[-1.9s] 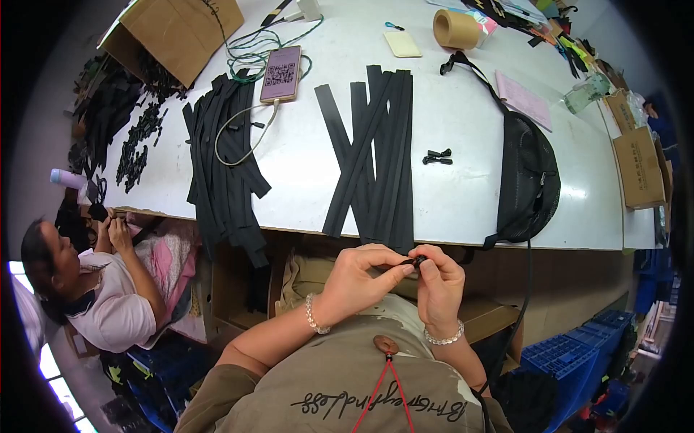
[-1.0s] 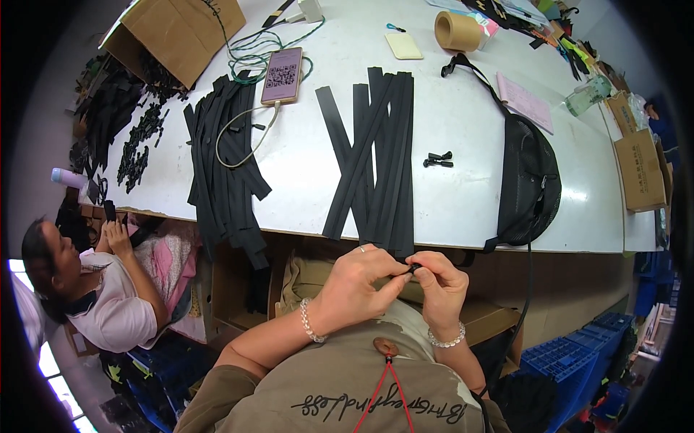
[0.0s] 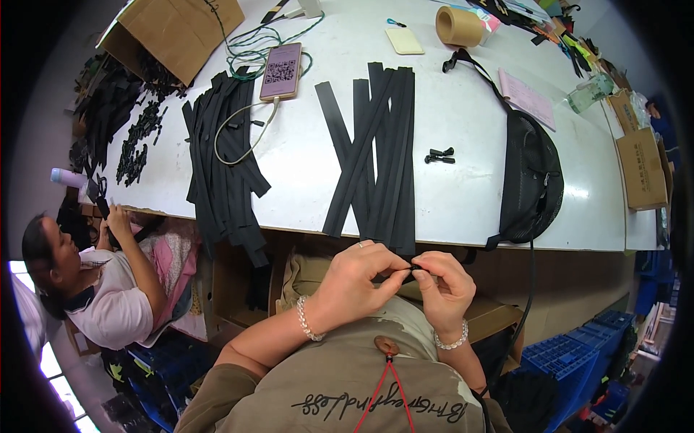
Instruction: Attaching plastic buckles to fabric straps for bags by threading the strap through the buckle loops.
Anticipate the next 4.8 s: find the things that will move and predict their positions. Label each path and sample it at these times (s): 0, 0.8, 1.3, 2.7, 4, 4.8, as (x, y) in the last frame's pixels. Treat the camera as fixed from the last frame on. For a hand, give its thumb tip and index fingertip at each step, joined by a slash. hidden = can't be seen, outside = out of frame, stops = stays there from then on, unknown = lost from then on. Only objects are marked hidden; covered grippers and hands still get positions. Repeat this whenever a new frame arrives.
black zipper strip: (401, 277) (404, 278) (400, 279) (389, 285) (398, 283) (401, 283)
left hand: (401, 276)/(401, 270) (408, 275)/(407, 267) (401, 278)/(402, 271) (399, 266)/(406, 256) (400, 272)/(402, 265) (402, 277)/(399, 271)
right hand: (417, 271)/(421, 263) (421, 272)/(423, 262) (418, 275)/(421, 268) (404, 273)/(406, 272) (417, 269)/(415, 260) (416, 272)/(414, 261)

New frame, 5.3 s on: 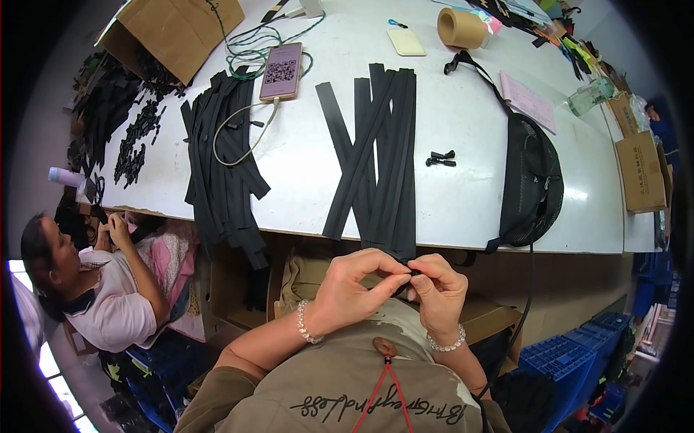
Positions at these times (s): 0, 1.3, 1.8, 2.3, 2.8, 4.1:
left hand: (403, 279)/(400, 274) (408, 280)/(409, 273) (399, 262)/(404, 239) (396, 262)/(404, 248) (397, 266)/(407, 259) (404, 287)/(414, 267)
right hand: (414, 278)/(413, 265) (421, 274)/(420, 264) (411, 276)/(408, 273) (415, 268)/(415, 278) stops

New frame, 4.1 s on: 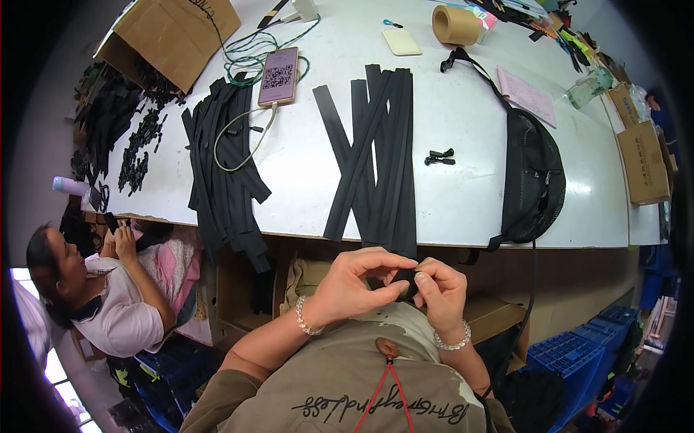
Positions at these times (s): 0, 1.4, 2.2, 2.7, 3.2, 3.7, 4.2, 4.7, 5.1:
black zipper strip: (401, 286) (415, 284) (418, 273) (417, 274) (416, 274) (430, 287) (424, 283) (415, 278) (414, 275)
black zipper slider: hidden (426, 261) (429, 259) (428, 258) (426, 258) (436, 272) hidden hidden hidden
left hand: (404, 286)/(413, 266) (418, 269)/(422, 268) (419, 257)/(421, 257) (422, 256)/(423, 255) (419, 256)/(420, 254) (430, 272)/(432, 270) (419, 241)/(422, 235) (410, 232)/(414, 237) (403, 215)/(404, 235)
right hand: (420, 275)/(415, 282) (435, 265)/(432, 269) (435, 254)/(431, 258) (436, 254)/(432, 257) (435, 256)/(432, 256) (446, 269)/(446, 273) (429, 259)/(419, 254) (413, 242)/(408, 247) (409, 233)/(404, 245)

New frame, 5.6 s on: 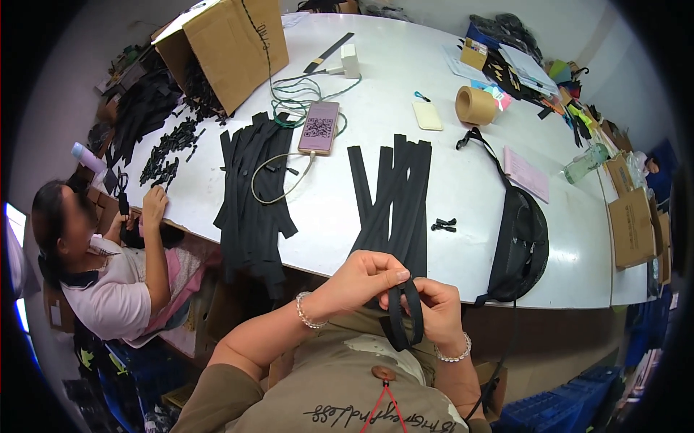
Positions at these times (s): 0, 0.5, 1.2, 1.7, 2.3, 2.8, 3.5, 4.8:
black zipper strip: (406, 328) (381, 354) (378, 351) (393, 311) (392, 305) (390, 312) (379, 288) (254, 202)
black zipper slider: (444, 227) (444, 227) (444, 227) (444, 227) (444, 227) (444, 227) (444, 227) (446, 243)
left hand: (406, 271)/(405, 286) (399, 307)/(394, 320) (393, 299)/(390, 314) (399, 296)/(400, 299) (396, 293)/(398, 289) (395, 269)/(396, 276) (371, 285)/(372, 289) (293, 360)/(313, 352)
right hand: (404, 296)/(399, 297) (395, 335)/(396, 332) (389, 329)/(390, 325) (396, 313)/(389, 313) (393, 310)/(388, 307) (395, 306)/(390, 302) (396, 302)/(394, 294) (441, 242)/(444, 241)

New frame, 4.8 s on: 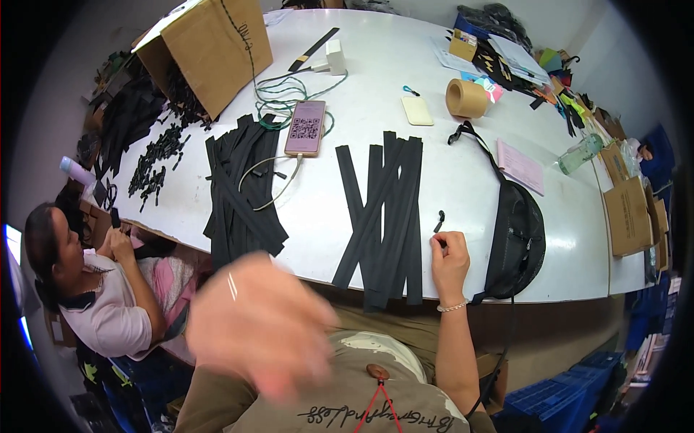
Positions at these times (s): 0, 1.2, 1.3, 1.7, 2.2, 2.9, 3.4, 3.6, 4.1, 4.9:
black zipper strip: (369, 211) (368, 205) (363, 208) (395, 284) (384, 303) (377, 305) (402, 288) (405, 296) (414, 308) (400, 337)
left hand: (288, 380)/(308, 370) (391, 180)/(378, 173) (388, 177)/(376, 171) (408, 292)/(410, 269) (389, 314)/(386, 314) (368, 319)/(367, 323) (331, 283)/(331, 253) (338, 275)/(331, 239) (352, 294)/(359, 275) (414, 306)/(415, 304)

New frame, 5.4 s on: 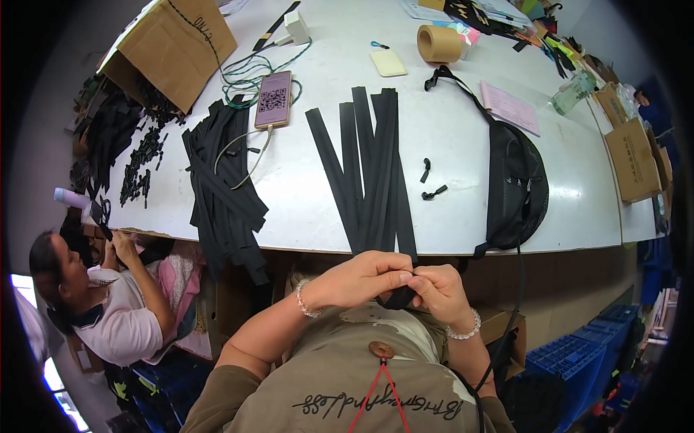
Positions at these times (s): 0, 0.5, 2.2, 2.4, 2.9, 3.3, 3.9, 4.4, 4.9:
black zipper strip: (398, 299) (411, 271) (404, 286) (404, 284) (397, 287) stops
black zipper slider: (434, 193) (434, 193) (426, 256) (424, 254) (419, 257) (415, 257) stops
left hand: (410, 280)/(397, 290) (417, 246)/(419, 251) (412, 258)/(415, 245) (414, 258)/(420, 244) (402, 245)/(414, 234) (400, 245)/(411, 237) (406, 262)/(413, 241) (397, 261)/(409, 244) (402, 259)/(409, 248)
right hand: (411, 280)/(413, 295) (435, 258)/(428, 266) (430, 261)/(427, 259) (429, 260)/(428, 253) (422, 261)/(421, 254) (416, 263)/(416, 255) (420, 263)/(418, 258) (417, 264)/(416, 258) (411, 268)/(412, 264)

